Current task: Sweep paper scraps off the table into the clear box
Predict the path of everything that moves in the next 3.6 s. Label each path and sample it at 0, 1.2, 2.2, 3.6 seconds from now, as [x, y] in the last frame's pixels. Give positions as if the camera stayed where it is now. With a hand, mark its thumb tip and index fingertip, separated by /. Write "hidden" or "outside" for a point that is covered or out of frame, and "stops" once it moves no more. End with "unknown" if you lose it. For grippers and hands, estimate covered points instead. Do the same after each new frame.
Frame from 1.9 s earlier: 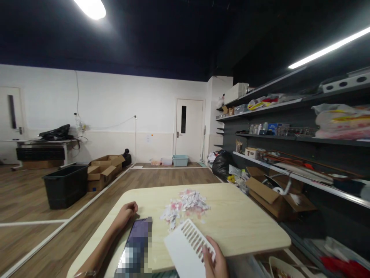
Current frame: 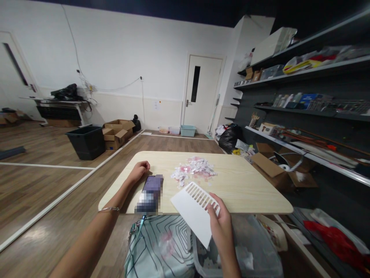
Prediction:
smartphone with teal cable: [150, 194] [150, 194] [147, 202] [151, 194]

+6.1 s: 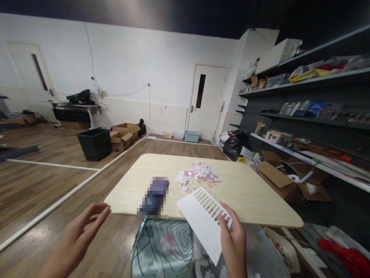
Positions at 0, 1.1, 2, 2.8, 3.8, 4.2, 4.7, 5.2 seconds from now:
white slotted plastic scraper: [205, 220] [225, 189] [227, 187] [228, 186] [229, 185] [237, 192] [237, 204] [241, 201]
left hand: [108, 212]/[111, 210] [147, 168]/[146, 168] stops
right hand: [217, 210]/[217, 203] [232, 184]/[232, 178] [236, 184]/[234, 181] [241, 184]/[239, 181] [240, 183]/[238, 180] [248, 188]/[246, 185] [243, 195]/[239, 194] [249, 194]/[244, 192]

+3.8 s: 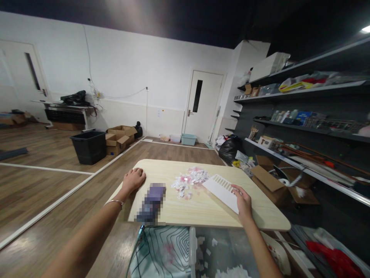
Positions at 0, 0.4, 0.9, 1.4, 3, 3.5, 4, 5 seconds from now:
white slotted plastic scraper: [223, 192] [230, 198] [230, 209] [234, 207] [229, 207] stops
smartphone with teal cable: [152, 204] [152, 204] [152, 204] [152, 204] [152, 204] hidden hidden outside
left hand: [144, 173]/[143, 174] [144, 173]/[143, 173] [144, 173]/[142, 173] [144, 173]/[142, 174] [155, 175]/[150, 173] unknown
right hand: [233, 190]/[231, 187] [240, 195]/[239, 192] [236, 201]/[232, 200] [241, 200]/[237, 198] [237, 199]/[233, 198] stops

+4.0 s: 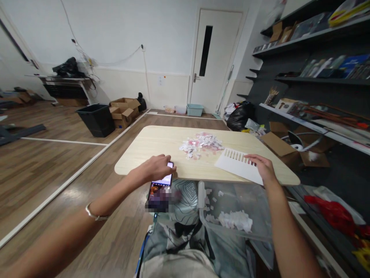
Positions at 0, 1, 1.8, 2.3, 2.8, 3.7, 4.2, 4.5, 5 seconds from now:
smartphone with teal cable: hidden [174, 242] outside [159, 270] [165, 249] stops

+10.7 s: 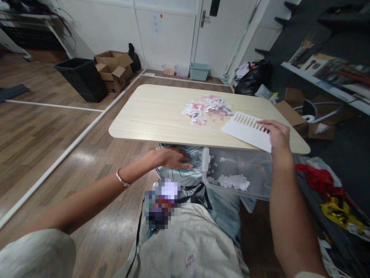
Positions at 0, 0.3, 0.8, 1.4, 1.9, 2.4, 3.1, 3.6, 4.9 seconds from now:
white slotted plastic scraper: [247, 130] [247, 130] [247, 130] [247, 130] [256, 125] [246, 130] [251, 130] [242, 147] [262, 152]
right hand: [261, 126]/[259, 123] [261, 126]/[259, 123] [261, 126]/[258, 123] [260, 125]/[257, 123] [271, 122]/[277, 117] [265, 123]/[265, 120] [272, 124]/[269, 121] [262, 144]/[258, 139] [286, 146]/[286, 139]

